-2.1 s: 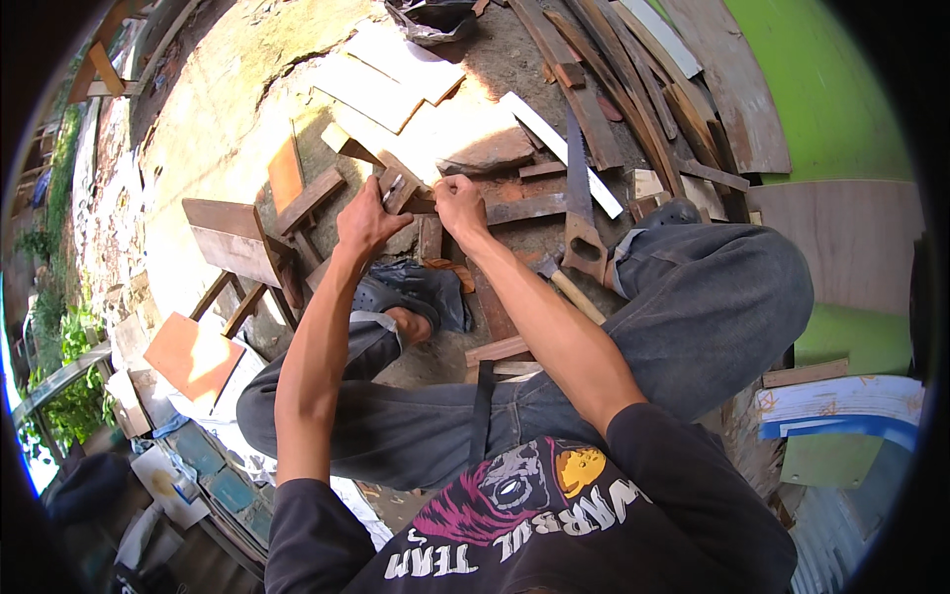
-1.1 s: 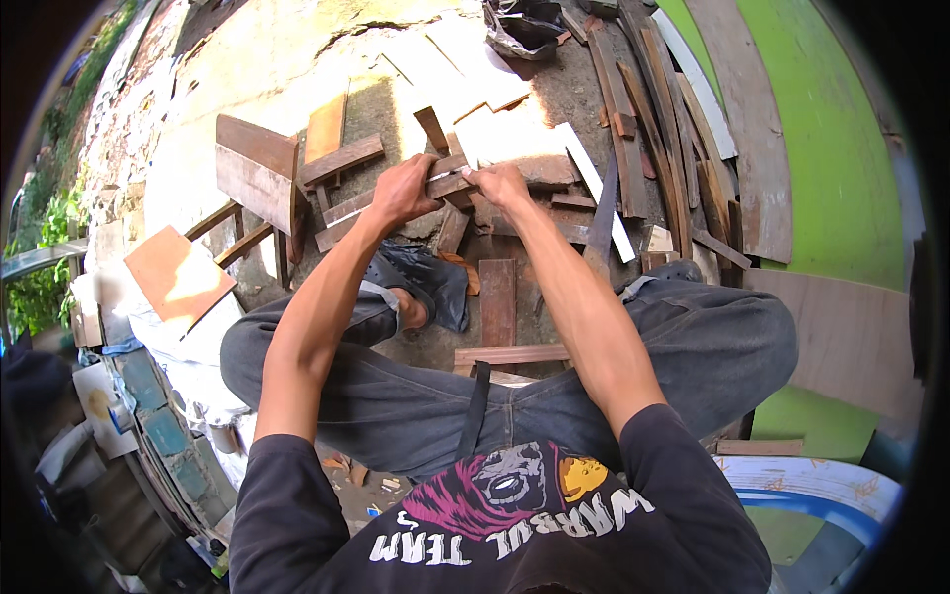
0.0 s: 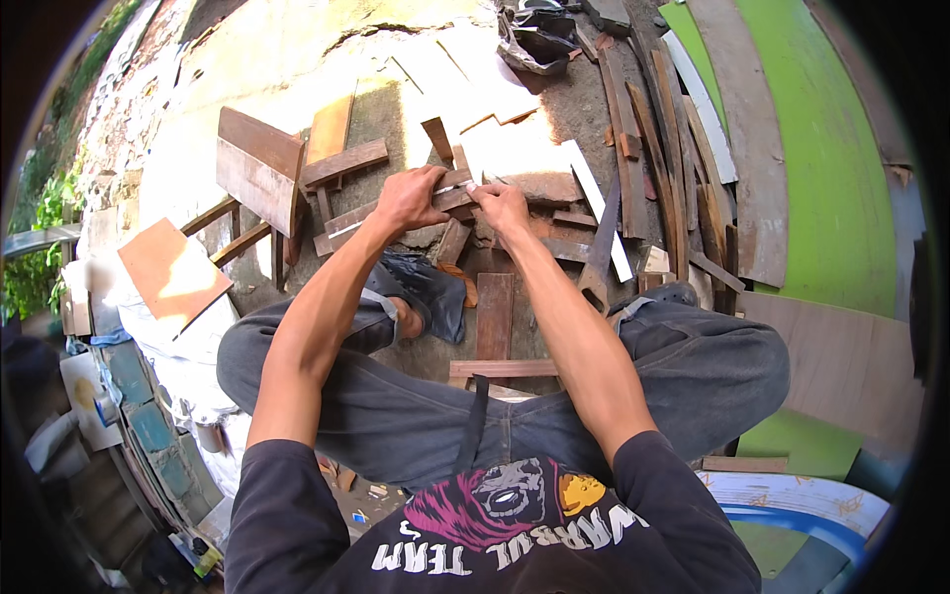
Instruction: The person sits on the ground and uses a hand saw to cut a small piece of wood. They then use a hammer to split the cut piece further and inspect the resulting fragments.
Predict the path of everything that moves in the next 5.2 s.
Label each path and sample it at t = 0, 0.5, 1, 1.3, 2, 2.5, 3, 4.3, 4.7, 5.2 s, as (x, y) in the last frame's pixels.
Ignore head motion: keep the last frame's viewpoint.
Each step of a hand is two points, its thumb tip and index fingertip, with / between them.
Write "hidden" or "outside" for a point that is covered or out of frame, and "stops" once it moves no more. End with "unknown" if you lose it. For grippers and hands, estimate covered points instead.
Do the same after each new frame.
brown wooden block of two joined slats with a white stripe: (398, 209) (398, 207) (400, 223) (415, 213) (400, 209) (406, 209) (411, 200) (398, 201) (394, 213) (400, 244)
left hand: (445, 216)/(441, 175) (447, 218)/(441, 173) (447, 215)/(425, 187) (450, 209)/(430, 183) (444, 219)/(421, 173) (350, 220)/(353, 236) (361, 219)/(347, 228) (399, 212)/(352, 174) (444, 214)/(434, 168) (357, 155)/(417, 156)
right hand: (466, 189)/(474, 197) (465, 190)/(475, 197) (456, 182)/(468, 190) (474, 170)/(469, 181) (461, 180)/(473, 192) (472, 178)/(479, 180) (477, 175)/(482, 177) (466, 183)/(469, 188) (461, 185)/(466, 191) (462, 198)/(467, 190)

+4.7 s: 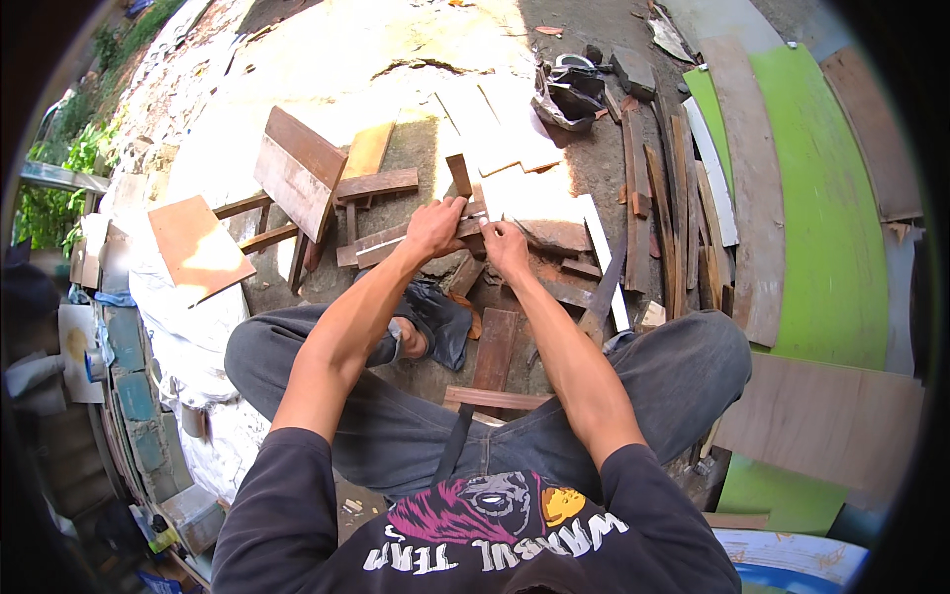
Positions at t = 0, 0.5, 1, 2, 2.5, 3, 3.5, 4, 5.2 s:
brown wooden block of two joined slats with a white stripe: (420, 238) (425, 263) (423, 269) (414, 260) (435, 234) (425, 236) stops
left hand: (465, 246)/(463, 203) (402, 175)/(452, 187) (374, 199)/(459, 190) (364, 199)/(426, 192) (489, 231)/(470, 192) (480, 247)/(475, 204) (470, 247)/(473, 205) (465, 242)/(469, 202) (479, 233)/(477, 206)
right hand: (485, 222)/(489, 229) (485, 234)/(490, 227) (487, 240)/(502, 223) (484, 240)/(507, 228) (498, 239)/(498, 230) (498, 242)/(501, 233) (496, 242)/(499, 229) (490, 239)/(490, 231) (474, 221)/(488, 219)

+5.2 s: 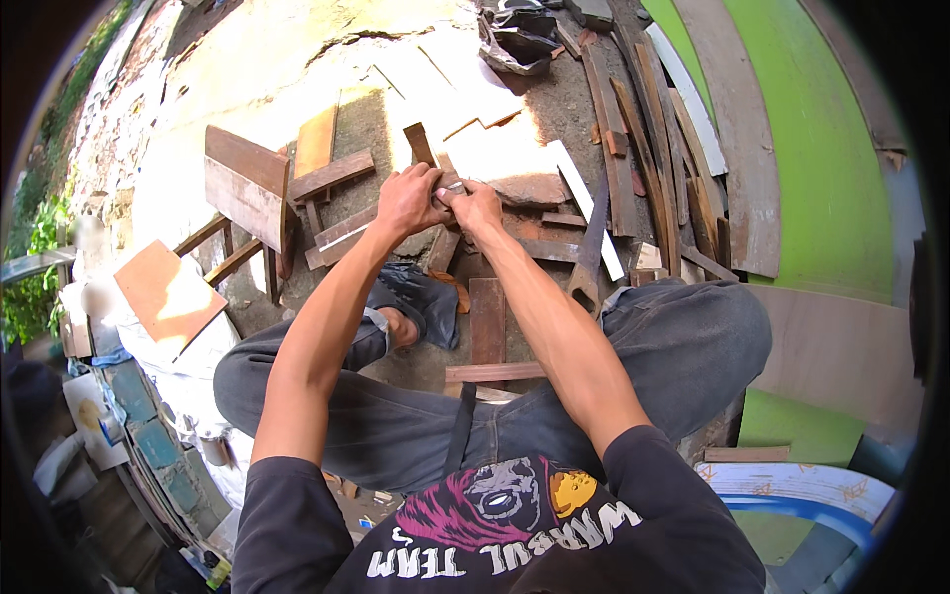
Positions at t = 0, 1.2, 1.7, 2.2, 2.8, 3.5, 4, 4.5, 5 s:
brown wooden block of two joined slats with a white stripe: (387, 221) (408, 211) (391, 217) (397, 210) (404, 204) (399, 215) (345, 233) (398, 241) (538, 261)
left hand: (446, 205)/(438, 176) (452, 202)/(436, 180) (454, 205)/(436, 180) (305, 207)/(313, 221) (335, 208)/(350, 220) (396, 202)/(416, 206) (342, 221)/(337, 236) (425, 232)/(386, 246) (559, 297)/(503, 270)
right hand: (439, 193)/(453, 186) (460, 187)/(464, 186) (460, 185)/(465, 186) (447, 186)/(462, 183) (456, 179)/(473, 171) (437, 186)/(463, 172) (440, 198)/(455, 186) (458, 191)/(465, 183) (557, 265)/(581, 205)

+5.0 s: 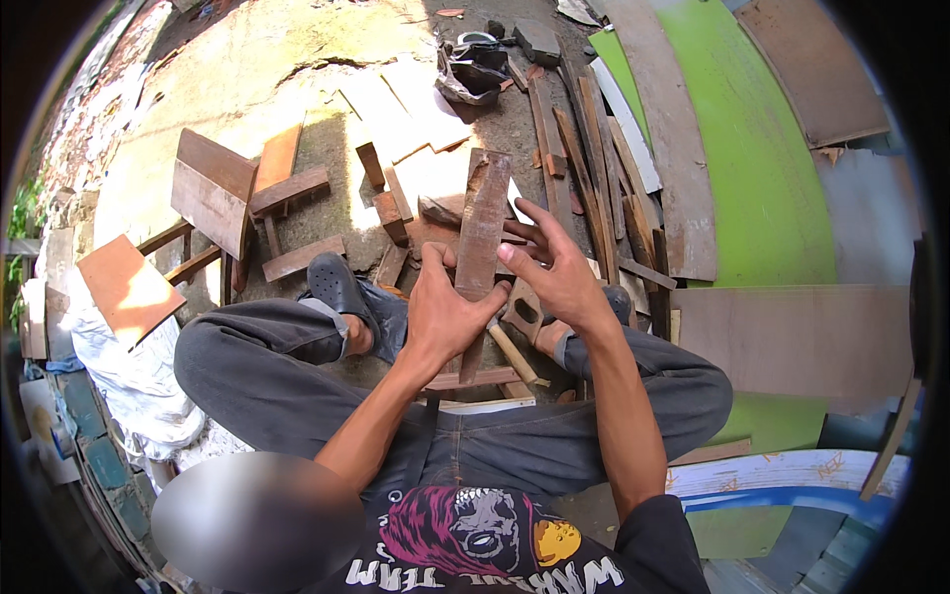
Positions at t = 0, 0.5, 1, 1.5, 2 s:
brown wooden block of two joined slats with a white stripe: (478, 252) (532, 285) (542, 292) (531, 285) (407, 277)
left hand: (498, 286)/(446, 264) (537, 337)/(492, 295) (549, 352)/(501, 304) (543, 293)/(507, 260) (413, 222)/(404, 236)
right hand: (495, 248)/(515, 203) (546, 291)/(584, 234) (554, 298)/(597, 241) (538, 289)/(574, 240) (487, 313)/(505, 300)

